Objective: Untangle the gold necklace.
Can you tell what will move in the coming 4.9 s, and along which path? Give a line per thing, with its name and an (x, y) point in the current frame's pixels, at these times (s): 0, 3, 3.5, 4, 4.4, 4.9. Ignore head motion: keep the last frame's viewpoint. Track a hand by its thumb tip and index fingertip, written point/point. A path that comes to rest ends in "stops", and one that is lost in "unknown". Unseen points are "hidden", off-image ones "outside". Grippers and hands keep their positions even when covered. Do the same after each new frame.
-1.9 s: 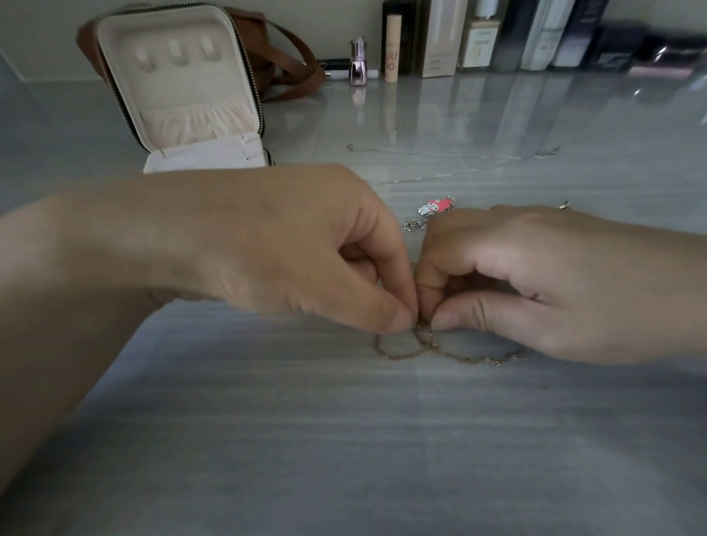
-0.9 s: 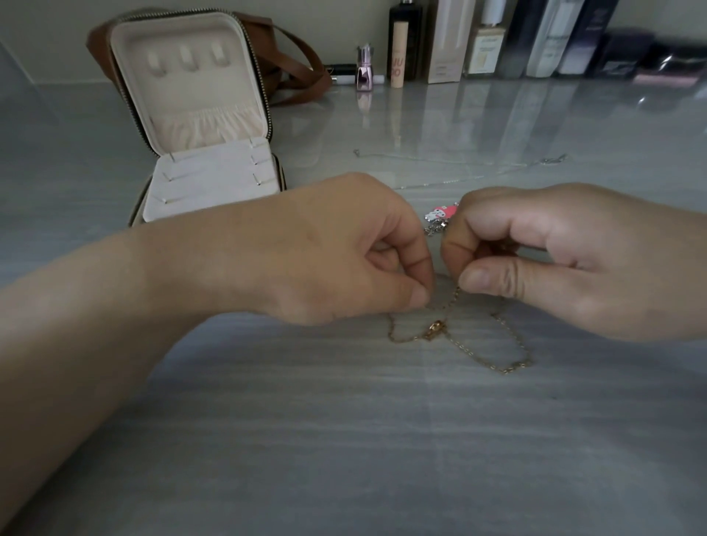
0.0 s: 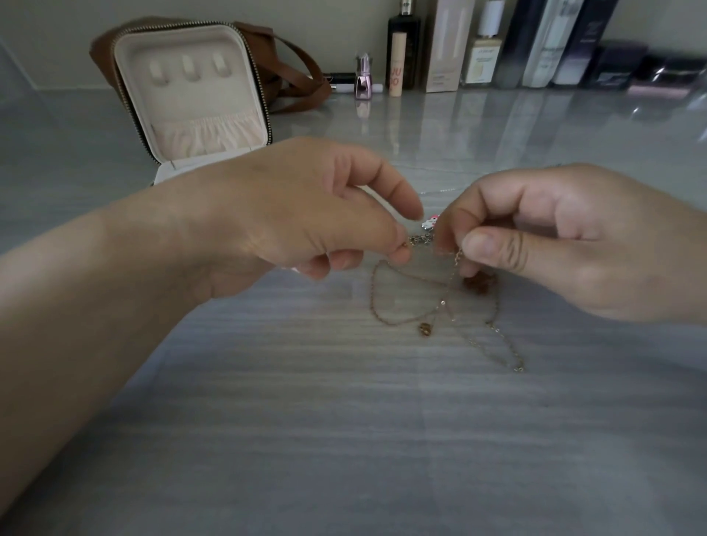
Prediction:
gold chain necklace with pendant: (446, 303) hidden (426, 255) (452, 252) (457, 258) (451, 264)

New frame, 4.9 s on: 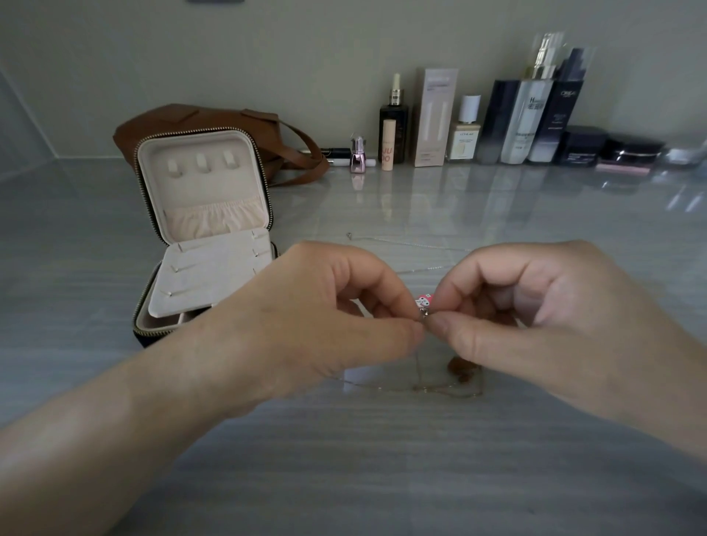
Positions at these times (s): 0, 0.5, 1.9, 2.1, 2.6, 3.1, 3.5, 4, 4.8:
gold chain necklace with pendant: (433, 370) (431, 368) (413, 354) (415, 355) (419, 358) stops
left hand: (442, 341)/(438, 332) (469, 369)/(438, 337) (418, 276)/(425, 302) (419, 275)/(428, 300) (423, 275)/(427, 303) (432, 289)/(429, 317) (433, 297)/(426, 311) (432, 316)/(440, 319) (453, 324)/(415, 310)
right hand: (415, 342)/(415, 317) (432, 324)/(417, 311) (395, 339)/(411, 330) (408, 341)/(413, 341) (419, 296)/(427, 331) (426, 303)/(423, 309) (429, 312)/(438, 321) (432, 310)/(433, 316) (441, 298)/(427, 288)

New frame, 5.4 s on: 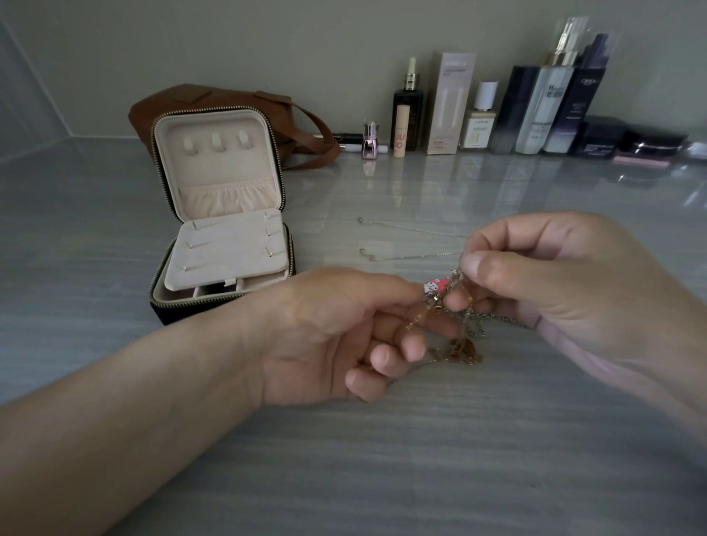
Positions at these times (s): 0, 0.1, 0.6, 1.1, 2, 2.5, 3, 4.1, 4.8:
gold chain necklace with pendant: (436, 332) (437, 329) (445, 332) (455, 332) (446, 329) (450, 329) (444, 330) (435, 330) (433, 334)
left hand: (448, 304)/(471, 344) (451, 294)/(460, 325) (428, 244)/(434, 247) (474, 296)/(451, 290) (454, 294)/(446, 302) (442, 297)/(437, 303) (463, 281)/(465, 273) (448, 288)/(449, 287) (433, 286)/(431, 293)
right hand: (460, 275)/(444, 268) (454, 275)/(443, 270) (447, 273)/(455, 275) (439, 285)/(433, 259) (446, 295)/(424, 270) (456, 273)/(438, 266) (450, 281)/(436, 254) (432, 256)/(439, 287) (436, 324)/(431, 316)

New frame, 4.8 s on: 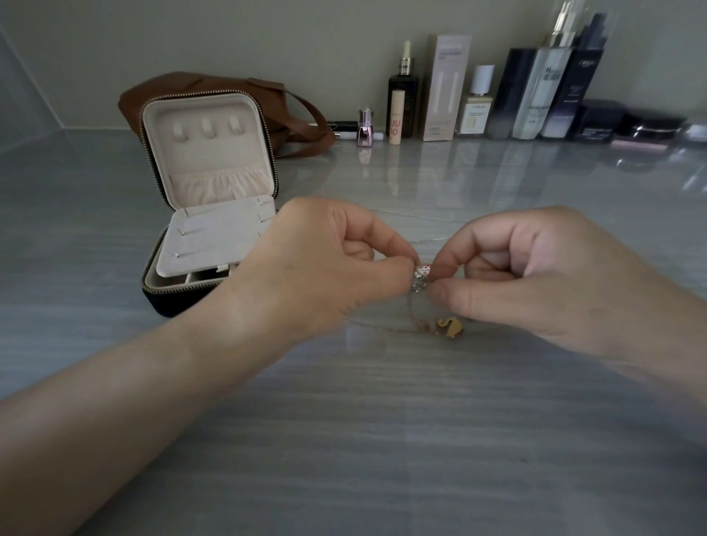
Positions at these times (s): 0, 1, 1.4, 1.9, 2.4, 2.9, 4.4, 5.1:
gold chain necklace with pendant: (425, 315) (425, 370) (422, 372) (413, 380) (405, 378) (418, 371) (414, 367) (399, 348)
left hand: (426, 267)/(424, 275) (435, 396)/(419, 386) (413, 386)/(416, 387) (407, 466)/(413, 428) (398, 421)/(405, 378) (422, 444)/(440, 405) (457, 391)/(428, 366) (443, 331)/(417, 341)
right hand: (428, 304)/(423, 297) (459, 345)/(430, 367) (444, 393)/(424, 381) (449, 442)/(437, 422) (453, 425)/(413, 392) (441, 403)/(432, 378) (441, 381)/(432, 353) (435, 414)/(428, 350)

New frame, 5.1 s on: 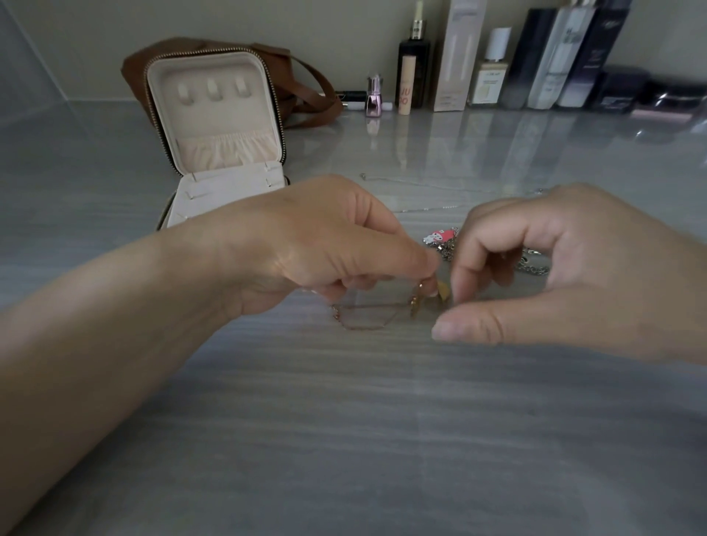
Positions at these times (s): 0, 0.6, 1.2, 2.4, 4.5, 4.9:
gold chain necklace with pendant: (409, 304) (406, 295) (404, 294) (410, 298) (446, 328) (428, 347)
left hand: (453, 286)/(426, 298) (441, 276)/(426, 272) (481, 231)/(400, 290) (442, 271)/(426, 292) (429, 364)/(422, 341) (428, 360)/(419, 336)
right hand: (446, 354)/(438, 304) (406, 314)/(428, 304) (438, 316)/(425, 301) (426, 342)/(426, 297) (526, 341)/(484, 321) unknown

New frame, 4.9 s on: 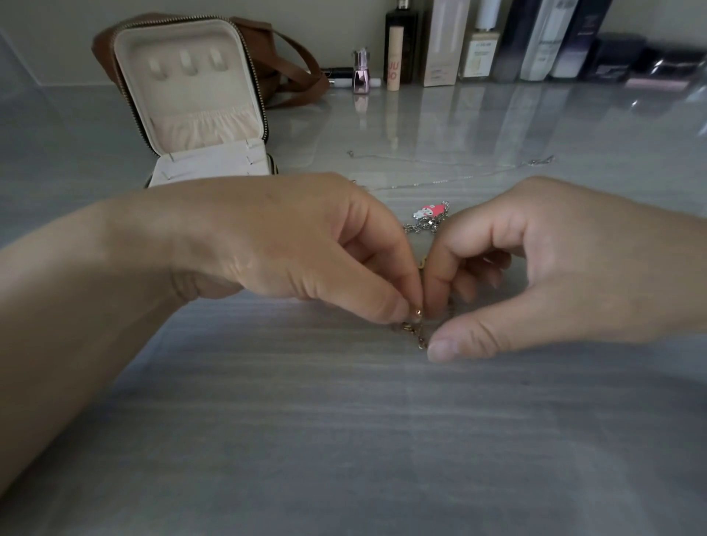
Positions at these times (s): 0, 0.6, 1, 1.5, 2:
gold chain necklace with pendant: (418, 320) (415, 311) (425, 290) (438, 280) (439, 275)
left hand: (417, 332)/(409, 311) (412, 310)/(413, 300) (402, 298)/(414, 300) (384, 282)/(416, 289) (443, 290)/(437, 281)

